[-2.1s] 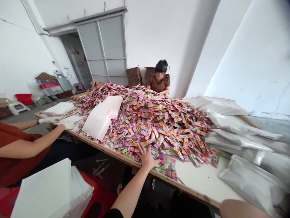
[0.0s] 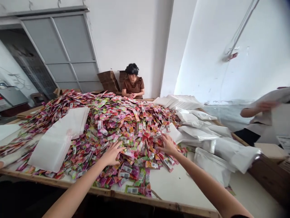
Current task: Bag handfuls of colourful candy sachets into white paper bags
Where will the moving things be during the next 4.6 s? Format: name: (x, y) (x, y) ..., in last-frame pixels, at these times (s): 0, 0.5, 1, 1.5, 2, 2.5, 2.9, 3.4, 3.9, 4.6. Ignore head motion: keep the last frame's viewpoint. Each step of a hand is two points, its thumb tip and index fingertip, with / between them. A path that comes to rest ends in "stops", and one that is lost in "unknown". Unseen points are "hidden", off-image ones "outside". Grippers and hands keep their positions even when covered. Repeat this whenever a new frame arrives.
filled white paper bag: (174, 133) (190, 131) (207, 129) (207, 129) (207, 129) (207, 129) (207, 129) (207, 129) (207, 129) hidden
handful of colourful candy sachets: hidden hidden hidden hidden hidden hidden hidden (156, 151) (170, 161) (175, 159)
left hand: (119, 163)/(126, 148) (123, 178)/(123, 162) (104, 181)/(91, 166) (114, 168)/(105, 157) (121, 153)/(119, 150) (120, 145)/(113, 137) (116, 162)/(114, 156) (121, 167)/(123, 164) (126, 159)/(125, 158) (135, 146)/(136, 142)

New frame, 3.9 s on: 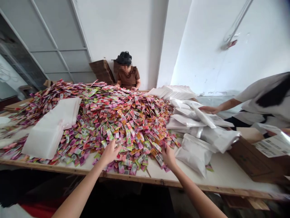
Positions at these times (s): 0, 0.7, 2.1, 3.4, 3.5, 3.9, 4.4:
handful of colourful candy sachets: (164, 146) (169, 144) (143, 140) (149, 137) (143, 137) (159, 133) (158, 122)
left hand: (122, 143)/(122, 142) (132, 132)/(133, 128) (133, 140)/(136, 138) (130, 138)/(127, 136) unknown
right hand: (159, 147)/(157, 145) (165, 147)/(166, 146) (143, 152)/(139, 147) (147, 143)/(145, 137) (145, 144)/(143, 139) (155, 135)/(155, 132) (152, 123)/(153, 124)

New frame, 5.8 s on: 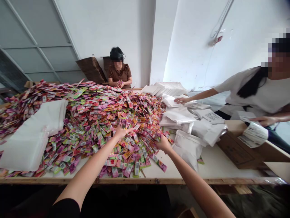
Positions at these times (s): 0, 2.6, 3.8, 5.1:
handful of colourful candy sachets: (157, 136) (165, 136) (136, 133) (134, 157)
right hand: (154, 143)/(154, 140) (161, 142)/(163, 141) (135, 138)/(136, 134) (125, 179)/(130, 174)

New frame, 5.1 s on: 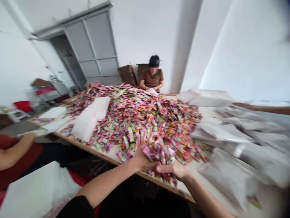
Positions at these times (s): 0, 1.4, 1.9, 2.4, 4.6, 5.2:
white paper bag: (32, 191) (23, 203) (142, 153) (148, 160) (183, 158) (166, 178)
handful of colourful candy sachets: (164, 157) hidden hidden (170, 185) hidden hidden
left hand: (162, 166)/(160, 145) outside (144, 165)/(147, 165) (161, 168)/(161, 175) (178, 186)/(184, 187) (166, 200)/(169, 204)

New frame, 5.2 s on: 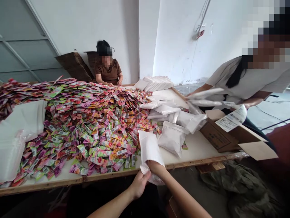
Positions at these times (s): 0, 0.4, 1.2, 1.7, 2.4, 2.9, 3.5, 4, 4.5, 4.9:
white paper bag: (151, 154) (151, 155) (144, 155) (138, 160) (138, 153) (145, 129) (152, 105) (152, 105) hidden hidden
small bunch of candy sachets: hidden hidden hidden hidden hidden hidden hidden (93, 129) (91, 134) (88, 123)
small bunch of candy sachets: hidden hidden hidden hidden hidden hidden hidden (113, 123) (124, 134) (109, 120)
left hand: (153, 171)/(156, 173) (139, 169)/(133, 169) (134, 166)/(135, 175) (121, 166)/(125, 162) (131, 153)/(129, 154) (116, 165)/(120, 165) (100, 142)/(105, 140) (95, 134)/(95, 132) (90, 136)/(93, 134) (89, 126)/(91, 125)
right hand: (147, 157)/(147, 157) (148, 171)/(145, 168) (138, 177)/(137, 180) (161, 181)/(154, 167) (145, 157)/(146, 160) unknown

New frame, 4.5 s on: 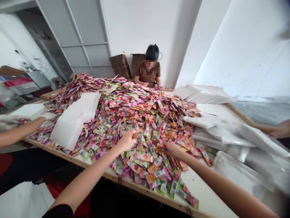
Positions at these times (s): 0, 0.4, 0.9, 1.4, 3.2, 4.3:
small bunch of candy sachets: (135, 134) (130, 121) (132, 126) (136, 131) (124, 119) (130, 125)
small bunch of candy sachets: (163, 147) (150, 125) (158, 132) (161, 136) (163, 131) (151, 127)
left hand: (134, 137)/(136, 135) (130, 124)/(131, 123) (135, 130)/(134, 127) (136, 134)/(137, 133) (130, 120)/(131, 122) (132, 129)/(133, 126)
right hand: (164, 152)/(163, 145) (153, 132)/(148, 126) (153, 132)/(151, 131) (156, 137)/(155, 134) (160, 134)/(162, 134) (150, 131)/(149, 127)

